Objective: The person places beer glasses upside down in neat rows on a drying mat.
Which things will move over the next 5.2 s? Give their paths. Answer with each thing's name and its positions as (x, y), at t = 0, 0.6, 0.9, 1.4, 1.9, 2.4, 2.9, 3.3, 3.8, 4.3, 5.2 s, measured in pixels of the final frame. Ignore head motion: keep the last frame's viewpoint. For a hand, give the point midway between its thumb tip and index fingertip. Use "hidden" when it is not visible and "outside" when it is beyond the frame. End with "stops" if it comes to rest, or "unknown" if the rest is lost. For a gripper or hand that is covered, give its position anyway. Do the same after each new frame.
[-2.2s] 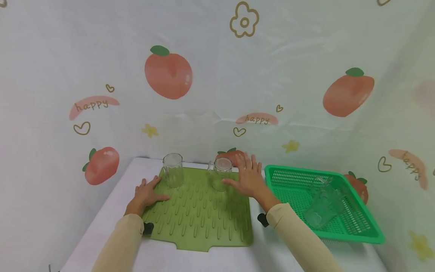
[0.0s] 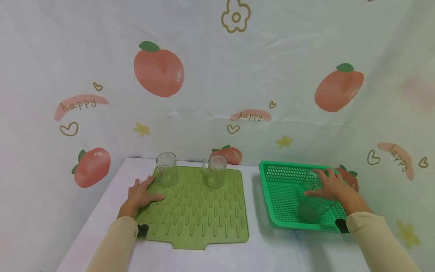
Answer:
clear glass beer mug: (316, 206) (315, 206) (315, 206) (314, 205) (313, 205) (304, 199) (294, 183) (285, 171) (264, 172) (239, 179) (214, 192)
right hand: (310, 184) (312, 195) (311, 196) (307, 195) (306, 199) (301, 190) (296, 174) (292, 164) (271, 167) (246, 175) (220, 187)

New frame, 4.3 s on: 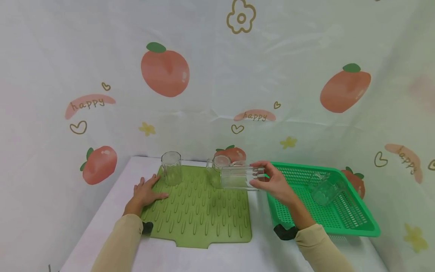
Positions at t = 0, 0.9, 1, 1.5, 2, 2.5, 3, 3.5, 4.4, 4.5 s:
clear glass beer mug: (243, 178) (218, 190) (214, 191) (202, 194) (189, 197) (183, 197) (176, 197) (174, 198) stops
right hand: (250, 174) (224, 187) (221, 188) (209, 191) (196, 194) (189, 195) (183, 195) (180, 195) (176, 197) (175, 198)

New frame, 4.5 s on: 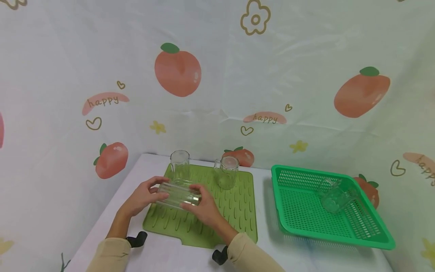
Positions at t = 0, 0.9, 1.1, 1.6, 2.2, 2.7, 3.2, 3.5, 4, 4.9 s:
left hand: (165, 189) (171, 183) (163, 177) (157, 178) (159, 183) (163, 182) (160, 183) stops
right hand: (182, 196) (175, 199) (175, 200) (177, 198) (171, 198) (169, 199) (168, 200) (168, 201) (179, 198) (218, 178)

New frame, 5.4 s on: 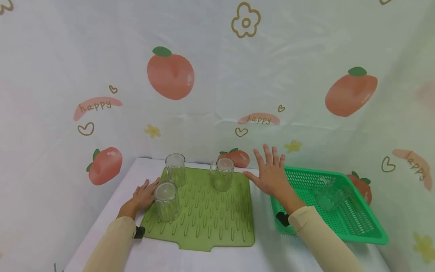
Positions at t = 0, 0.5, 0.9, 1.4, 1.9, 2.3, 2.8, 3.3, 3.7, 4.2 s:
clear glass beer mug: (332, 196) (332, 196) (332, 196) (332, 196) (332, 196) (330, 195) (319, 186) (311, 180) (299, 174) (280, 170)
right hand: (249, 163) (285, 162) (311, 169) (327, 179) (328, 183) (325, 183) (318, 178) (314, 174) (306, 168) (292, 166)

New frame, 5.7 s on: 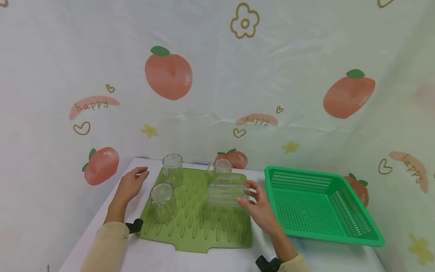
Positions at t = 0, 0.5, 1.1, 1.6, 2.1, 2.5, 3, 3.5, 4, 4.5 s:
clear glass beer mug: (228, 194) (224, 197) (223, 199) (218, 199) (215, 199) (211, 202) (217, 201) (222, 202) (223, 205) (221, 206)
left hand: (145, 170) (171, 164) (210, 195) (208, 197) (206, 195) (212, 199) (204, 189) (160, 160) (151, 175) (150, 189)
right hand: (240, 191) (235, 195) (233, 194) (228, 196) (223, 203) (212, 207) (215, 206) stops

